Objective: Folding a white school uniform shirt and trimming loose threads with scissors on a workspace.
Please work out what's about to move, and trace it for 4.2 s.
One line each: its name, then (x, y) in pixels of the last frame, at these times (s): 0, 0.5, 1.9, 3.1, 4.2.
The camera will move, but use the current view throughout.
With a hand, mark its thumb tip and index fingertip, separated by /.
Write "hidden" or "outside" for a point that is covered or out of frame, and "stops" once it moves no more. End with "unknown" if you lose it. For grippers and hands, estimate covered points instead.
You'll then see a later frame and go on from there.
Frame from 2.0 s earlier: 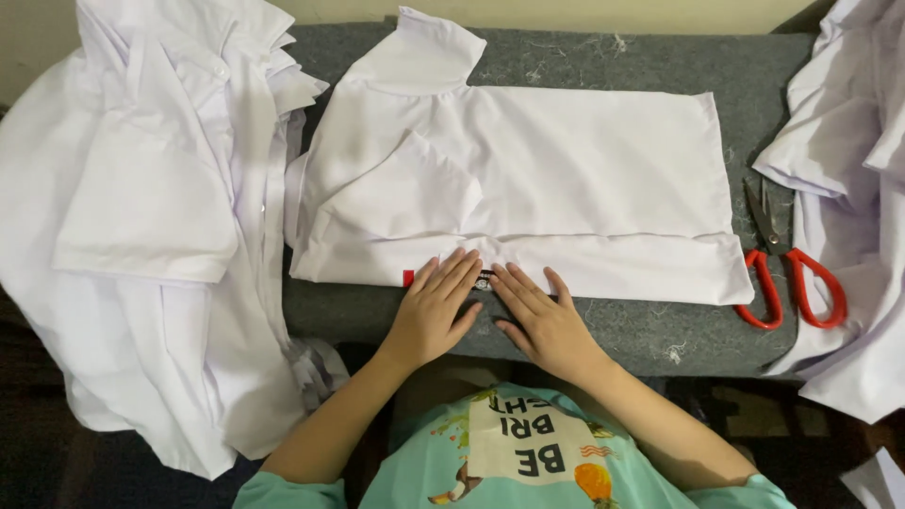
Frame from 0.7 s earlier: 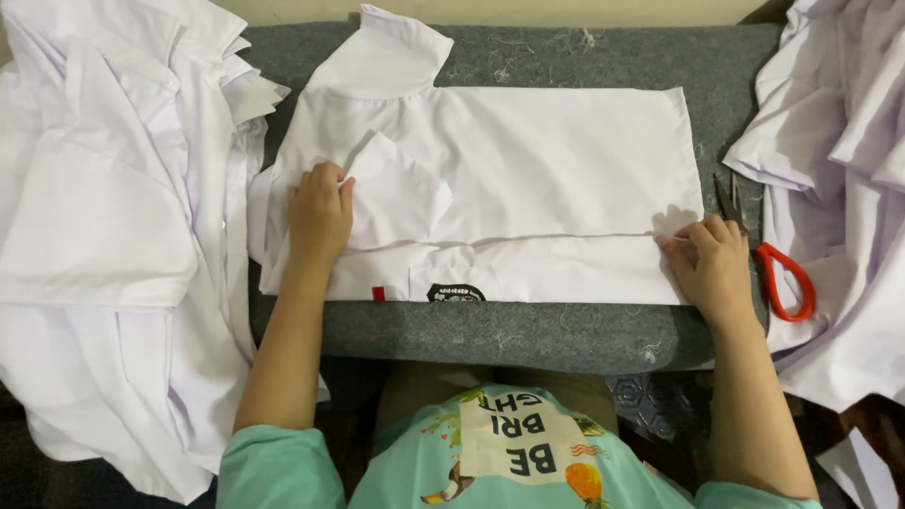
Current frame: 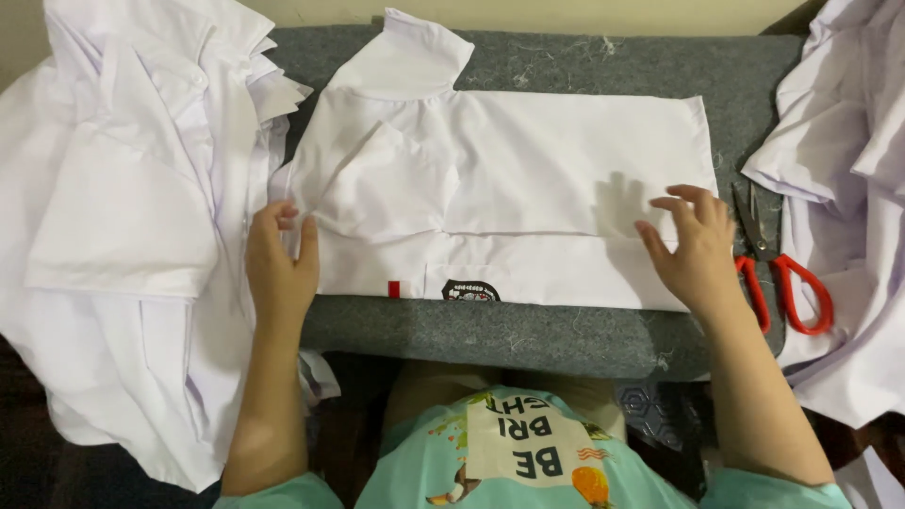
left hand: (311, 224)/(292, 207) (502, 302)/(500, 266) (694, 329)/(684, 268) (702, 341)/(696, 276) (701, 351)/(708, 296)
right hand: (638, 230)/(654, 208) (572, 266)/(569, 251) (714, 289)/(719, 275) (711, 248)/(729, 239) (711, 244)/(724, 250)

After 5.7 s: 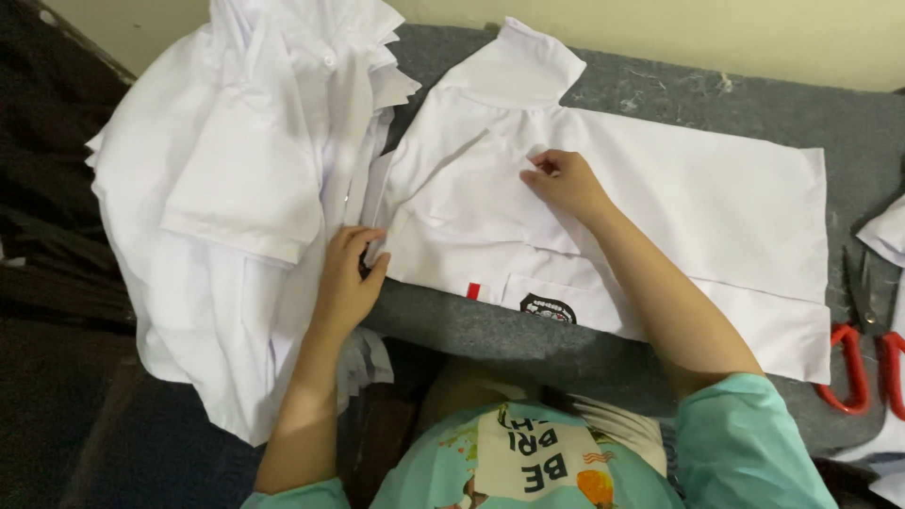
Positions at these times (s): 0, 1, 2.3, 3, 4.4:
left hand: (387, 257)/(381, 233) (372, 238)/(376, 241) (382, 238)/(380, 238) (405, 210)/(397, 216) (377, 251)/(367, 249)
right hand: (527, 176)/(533, 165) (536, 161)/(542, 153) (457, 291)/(455, 279) (457, 293)/(457, 280) (397, 188)/(415, 192)

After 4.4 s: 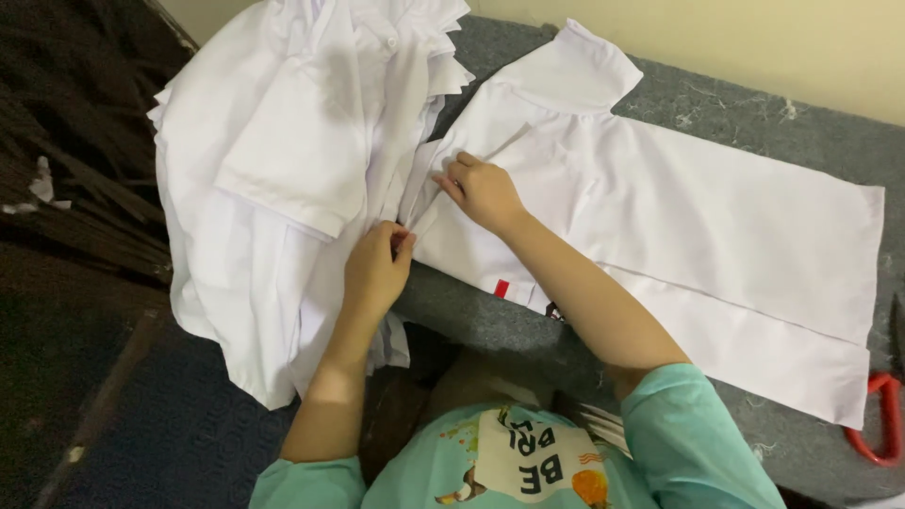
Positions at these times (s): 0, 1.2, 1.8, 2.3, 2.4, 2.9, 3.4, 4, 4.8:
white school shirt with black badge and red tag: (636, 233) (627, 229) (628, 232) (628, 232) (628, 232) (628, 232) (628, 232) (617, 231) (631, 237)
left hand: (412, 238)/(402, 236) (411, 240)/(402, 233) (480, 269)/(468, 226) (515, 262)/(515, 225) (544, 268)/(544, 231) (581, 294)/(573, 240) (607, 320)/(607, 280) (651, 379)/(672, 326) (712, 382)/(723, 324)
right hand: (439, 179)/(455, 185) (500, 290)/(495, 259) (488, 242)/(492, 238) outside outside (627, 344)/(631, 332) (747, 427)/(733, 424) (849, 423)/(855, 424) (773, 354)/(833, 348)

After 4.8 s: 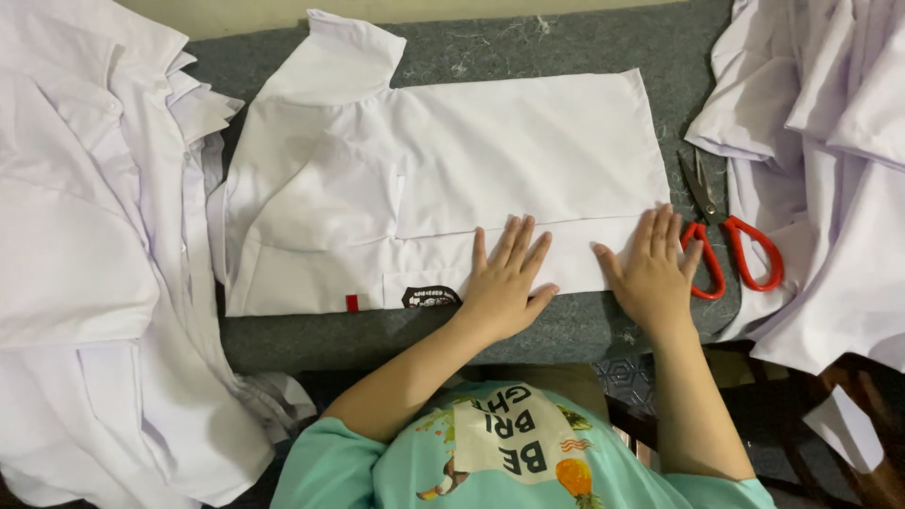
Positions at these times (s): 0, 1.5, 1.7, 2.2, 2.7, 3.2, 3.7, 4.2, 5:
left hand: (557, 292)/(548, 238) (298, 260)/(281, 241) (308, 262)/(284, 229) (262, 271)/(249, 247) (237, 301)/(223, 295) (234, 294)/(228, 304) (296, 252)/(288, 247) (281, 186)/(294, 209) (306, 243)/(273, 193)
right hand: (597, 244)/(643, 216) (429, 204)/(424, 184) (376, 178)/(377, 153) (391, 176)/(398, 159) (328, 142)/(354, 136) (331, 135)/(352, 134) (360, 162)/(376, 148) (363, 241)/(380, 236) (388, 250)/(391, 235)

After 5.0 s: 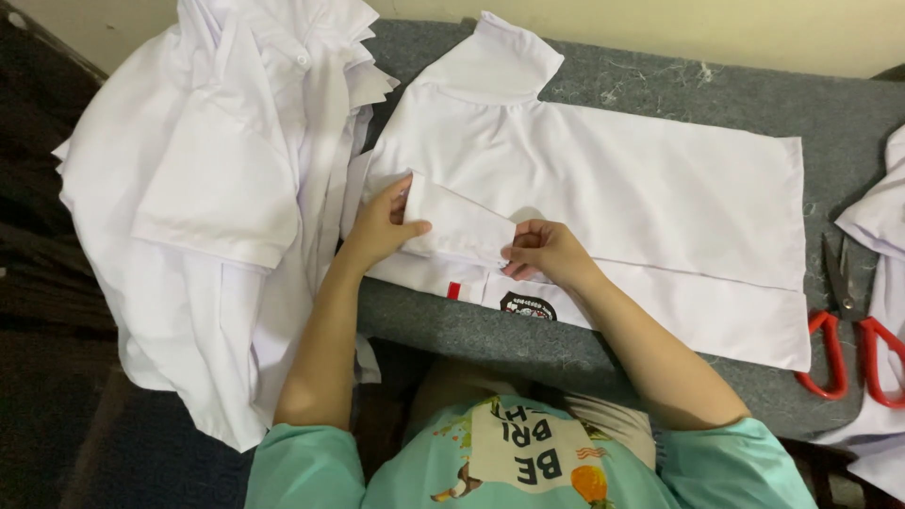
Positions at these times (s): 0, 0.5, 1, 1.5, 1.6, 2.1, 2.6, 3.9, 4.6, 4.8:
white school shirt with black badge and red tag: (573, 212) (571, 215) (571, 215) (571, 215) (571, 215) (576, 217) (567, 223) (576, 250) stops
left hand: (427, 230)/(409, 176) (441, 227)/(427, 177) (462, 263)/(449, 209) (451, 245)/(431, 199) (452, 245)/(431, 198) (449, 103)/(428, 80) (443, 55)/(414, 58) (400, 227)/(404, 217) (396, 267)/(439, 269) (401, 217)/(410, 210)
right hand: (504, 256)/(507, 243) (490, 253)/(493, 218) (468, 296)/(463, 242) (530, 312)/(549, 257) (552, 308)/(572, 257) (805, 173)/(816, 162) (787, 142)/(792, 139) (813, 279)/(797, 269) (791, 292)/(775, 284) (801, 282)/(789, 275)

